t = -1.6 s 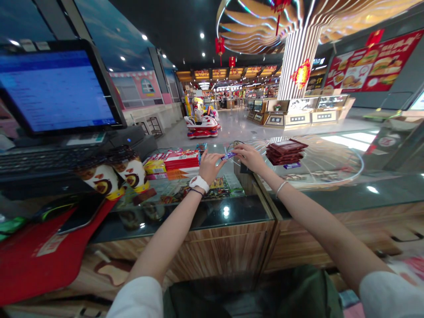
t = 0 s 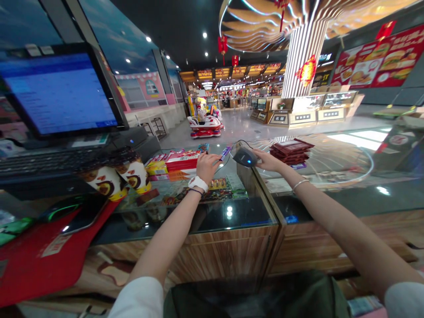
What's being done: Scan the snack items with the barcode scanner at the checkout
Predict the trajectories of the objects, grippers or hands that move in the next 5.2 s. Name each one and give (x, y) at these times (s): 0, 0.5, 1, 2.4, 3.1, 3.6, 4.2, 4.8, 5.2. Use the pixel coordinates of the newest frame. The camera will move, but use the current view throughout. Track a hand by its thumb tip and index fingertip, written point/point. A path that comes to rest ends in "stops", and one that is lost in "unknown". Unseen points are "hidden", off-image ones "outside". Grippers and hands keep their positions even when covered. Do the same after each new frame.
black barcode scanner: (245, 156) (242, 155) (241, 158) (253, 164) (255, 167) stops
purple candy bar: (225, 153) (224, 154) (219, 151) (223, 154) (227, 154) (205, 162) (214, 162) (218, 162) (220, 159)
left hand: (222, 160)/(222, 159) (221, 160)/(221, 159) (216, 159)/(218, 158) (220, 161)/(221, 159) (221, 164)/(224, 162) (204, 170)/(206, 168) (204, 170)/(209, 167) (210, 169)/(210, 162) (206, 163)/(207, 161)
right hand: (253, 164)/(244, 154) (247, 164)/(242, 156) (246, 167)/(243, 161) (259, 164)/(249, 160) (236, 159)/(232, 145) (205, 169)/(208, 154) (215, 167)/(215, 152) (219, 168)/(219, 155) (221, 165)/(220, 153)

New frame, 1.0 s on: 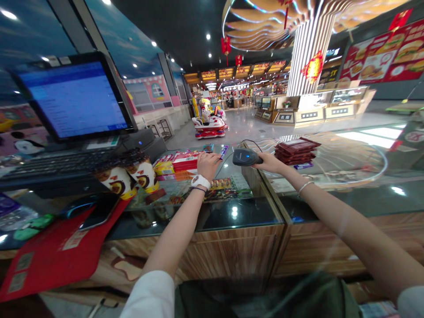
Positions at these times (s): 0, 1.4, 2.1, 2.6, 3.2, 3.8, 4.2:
black barcode scanner: (246, 157) (257, 163) (260, 166) stops
purple candy bar: (223, 151) (228, 154) (232, 154) (210, 161) (219, 162) (222, 162) (225, 159)
left hand: (221, 158)/(223, 158) (225, 160)/(226, 159) (226, 164)/(229, 162) (209, 169)/(211, 167) (210, 169)/(214, 167) (215, 168)/(215, 162) (211, 163)/(212, 161)
right hand: (251, 166)/(248, 161) (264, 163)/(254, 160) (240, 158)/(237, 144) (210, 169)/(213, 154) (219, 166)/(219, 152) (224, 168)/(223, 155) (225, 164)/(225, 152)

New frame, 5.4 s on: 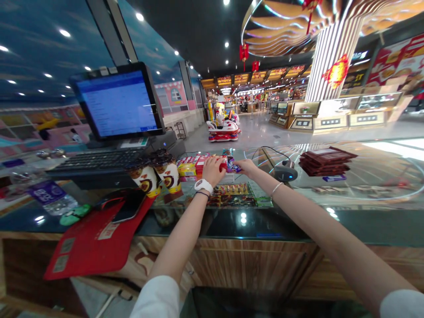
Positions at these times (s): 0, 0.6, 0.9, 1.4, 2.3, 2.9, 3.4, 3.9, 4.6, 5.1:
purple candy bar: (233, 165) (251, 166) (246, 165) (230, 162) (231, 164) (231, 163) (231, 164) (231, 165) (242, 157) (241, 166)
purple candy bar: (231, 162) (231, 162) (231, 162) hidden hidden hidden hidden hidden (234, 164) (236, 173)
left hand: (223, 168)/(225, 160) (240, 176)/(237, 169) (239, 176)/(237, 168) (226, 168)/(227, 160) (227, 169)/(228, 160) (228, 170)/(229, 161) (228, 170)/(230, 163) (228, 170)/(230, 163) (233, 165)/(233, 168) (233, 170)/(234, 172)
right hand: (229, 163)/(234, 163) (248, 164)/(252, 164) (244, 167)/(246, 165) (230, 161)/(233, 157) (235, 164)/(232, 159) (236, 166)/(234, 160) (234, 171)/(230, 164) (235, 171)/(230, 162) (242, 159)/(241, 156) (237, 168)/(237, 164)

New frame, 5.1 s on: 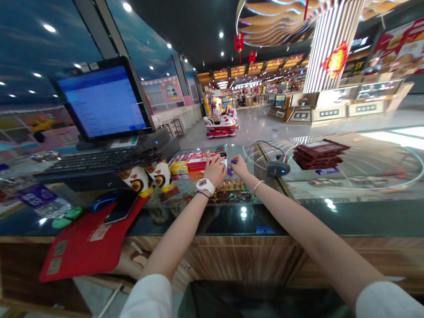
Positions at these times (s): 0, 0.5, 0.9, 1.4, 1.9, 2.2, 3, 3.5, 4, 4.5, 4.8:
purple candy bar: (233, 163) (236, 168) (234, 167) (223, 159) (223, 163) (223, 163) hidden hidden hidden hidden hidden
purple candy bar: (229, 170) (229, 170) (232, 170) (235, 169) (238, 169) (232, 160) (222, 161) (223, 161) (223, 159) stops
left hand: (226, 167)/(227, 169) (223, 166)/(226, 163) (219, 164)/(222, 158) (220, 167)/(223, 162) (223, 167)/(226, 163) (218, 164)/(222, 157) (218, 165)/(221, 159) (219, 165)/(221, 159) (234, 166)/(236, 154) (276, 170)/(279, 157) (305, 179)/(312, 166)
right hand: (231, 165)/(230, 160) (232, 175)/(230, 167) (232, 165)/(231, 164) (227, 155)/(227, 155) (238, 176)/(236, 171) (237, 158)/(237, 157) (224, 160)/(225, 162) (228, 161)/(227, 159) (247, 163)/(240, 148) (295, 165)/(283, 151) (325, 171)/(311, 158)

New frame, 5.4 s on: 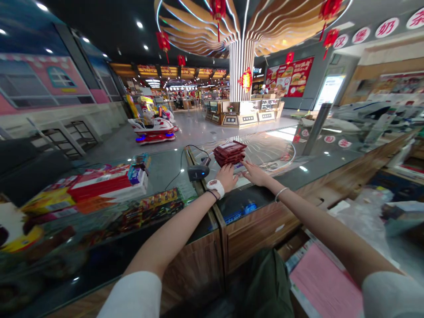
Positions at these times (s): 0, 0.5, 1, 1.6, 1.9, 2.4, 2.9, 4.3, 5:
black barcode scanner: (198, 172) (198, 172) (198, 172) (198, 172) (198, 172) (198, 172) (199, 175) (177, 172) (177, 172)
purple candy bar: (239, 169) (239, 171) (225, 163) (175, 167) (173, 169) (176, 168) (172, 169) (156, 167) (158, 166)
left hand: (237, 175)/(235, 166) (235, 175)/(236, 172) (217, 169)/(222, 166) (170, 173)/(173, 172) (169, 175)/(169, 174) (171, 176)/(170, 175) (168, 176)/(167, 175) (154, 172)/(152, 174) (154, 173)/(151, 175)
right hand: (242, 173)/(238, 162) (243, 172)/(240, 171) (229, 164)/(225, 163) (181, 167)/(177, 167) (181, 170)/(175, 167) (203, 160)/(193, 154) (209, 174)/(198, 171) (186, 181)/(186, 175) (186, 180)/(188, 175)

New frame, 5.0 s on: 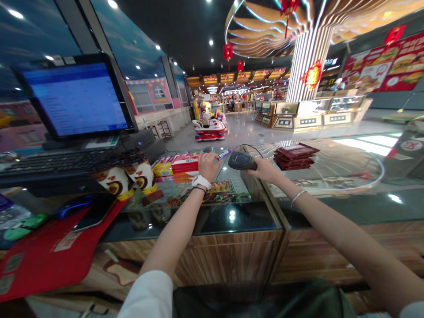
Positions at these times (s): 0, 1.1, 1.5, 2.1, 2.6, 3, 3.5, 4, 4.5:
black barcode scanner: (242, 161) (251, 168) stops
purple candy bar: (225, 154) (227, 154) (231, 154) (215, 158) (207, 163) stops
left hand: (220, 159)/(219, 160) (221, 160)/(221, 160) (223, 159)/(223, 159) (206, 159)/(209, 156) (207, 167)/(207, 162) (206, 167)/(207, 161) (206, 167)/(207, 162) (212, 166)/(211, 156) (257, 169)/(257, 157)
right hand: (247, 170)/(248, 167) (260, 170)/(250, 164) (254, 161)/(247, 150) (222, 163)/(219, 163) (209, 162)/(209, 163) (211, 167)/(207, 163) (215, 168)/(206, 164) (222, 168)/(212, 152) (268, 163)/(260, 149)

